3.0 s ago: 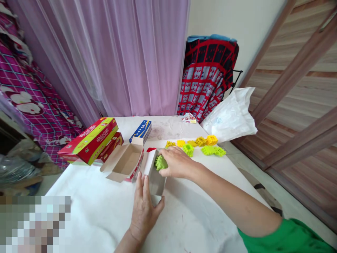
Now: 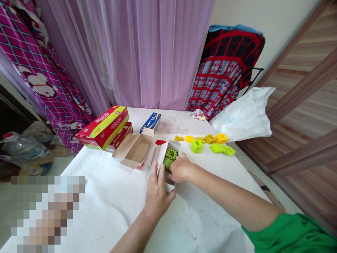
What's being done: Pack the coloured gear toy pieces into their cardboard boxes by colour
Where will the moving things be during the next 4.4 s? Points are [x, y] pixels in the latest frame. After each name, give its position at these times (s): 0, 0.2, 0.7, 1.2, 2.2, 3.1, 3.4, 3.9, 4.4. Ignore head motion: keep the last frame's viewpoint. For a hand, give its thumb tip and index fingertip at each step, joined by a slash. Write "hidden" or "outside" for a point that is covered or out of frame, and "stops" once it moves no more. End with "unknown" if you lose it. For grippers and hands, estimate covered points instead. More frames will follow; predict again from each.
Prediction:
stack of lime green open-centre gear pieces: [196, 147] [196, 147] [196, 147] [196, 147] [196, 147] [195, 146] [196, 148] [169, 169] [167, 174]
right hand: [167, 178]/[175, 173] [168, 175]/[175, 171] [168, 171]/[169, 165] [171, 173]/[168, 164] [174, 156]/[174, 158] [194, 147]/[198, 140] [196, 145]/[200, 137] [172, 179]/[168, 165] [171, 183]/[166, 171]

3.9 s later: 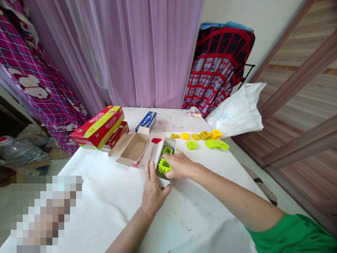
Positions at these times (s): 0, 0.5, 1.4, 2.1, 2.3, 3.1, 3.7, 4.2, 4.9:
stack of lime green open-centre gear pieces: [164, 166] [162, 170] [164, 173] stops
right hand: [167, 175]/[163, 161] [166, 179]/[161, 167] [166, 169]/[161, 173] [186, 146]/[191, 140] [186, 147]/[190, 142] [184, 145]/[189, 141] [189, 148]/[189, 143] [196, 145]/[197, 139] [194, 150]/[199, 144]

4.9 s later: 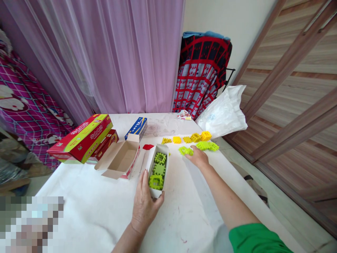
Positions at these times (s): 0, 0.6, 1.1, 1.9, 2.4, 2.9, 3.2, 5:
stack of lime green gear pieces: [186, 151] [183, 149] [160, 153] [160, 156] [160, 159] [159, 157] [160, 156] [161, 154]
right hand: [186, 154]/[190, 147] [182, 153]/[184, 147] [160, 160]/[158, 148] [162, 162]/[161, 152] [163, 160]/[161, 156] [165, 164]/[163, 168] [163, 164]/[161, 167] unknown

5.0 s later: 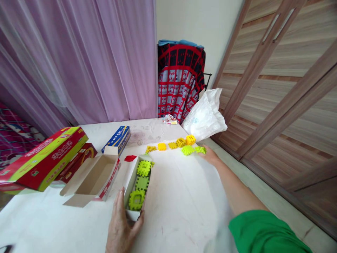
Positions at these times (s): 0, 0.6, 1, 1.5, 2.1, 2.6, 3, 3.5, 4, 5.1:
stack of lime green gear pieces: hidden [135, 181] [136, 184] [137, 180] [134, 194] [134, 196] [134, 196] [135, 196] [134, 198] [133, 198]
left hand: [138, 208]/[122, 189] [138, 210]/[121, 192] [139, 211]/[122, 192] [139, 211]/[122, 192] [139, 212]/[126, 193] [139, 212]/[129, 195] [139, 211]/[125, 193] [140, 211]/[119, 193] stops

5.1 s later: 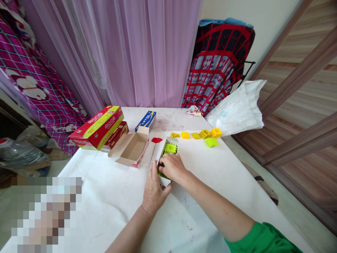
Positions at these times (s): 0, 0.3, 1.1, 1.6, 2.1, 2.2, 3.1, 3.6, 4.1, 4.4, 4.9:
small stack of lime green gear pieces: [212, 142] [212, 142] [212, 142] [212, 142] [211, 139] [209, 139] [174, 147] [170, 150] [166, 157] [166, 159] [166, 154]
right hand: [159, 166]/[160, 167] [159, 167]/[161, 167] [174, 166]/[172, 168] [174, 164]/[170, 167] [207, 140]/[216, 133] [205, 140]/[211, 135] [174, 154]/[171, 142] [172, 154]/[172, 145] [166, 163]/[165, 152] [168, 167]/[167, 156] [172, 157]/[171, 155]

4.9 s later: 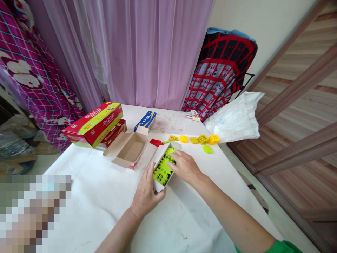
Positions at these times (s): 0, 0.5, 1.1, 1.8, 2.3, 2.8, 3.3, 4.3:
flat lime green gear piece: [207, 149] [207, 148] [183, 160] [163, 173] [163, 173] [161, 174] [162, 173] [162, 176]
right hand: [171, 161]/[170, 159] [204, 149]/[210, 144] [181, 164]/[182, 152] [172, 166]/[169, 165] [171, 167]/[169, 166] [162, 178]/[160, 171] [162, 179]/[163, 169] [168, 168]/[168, 162]

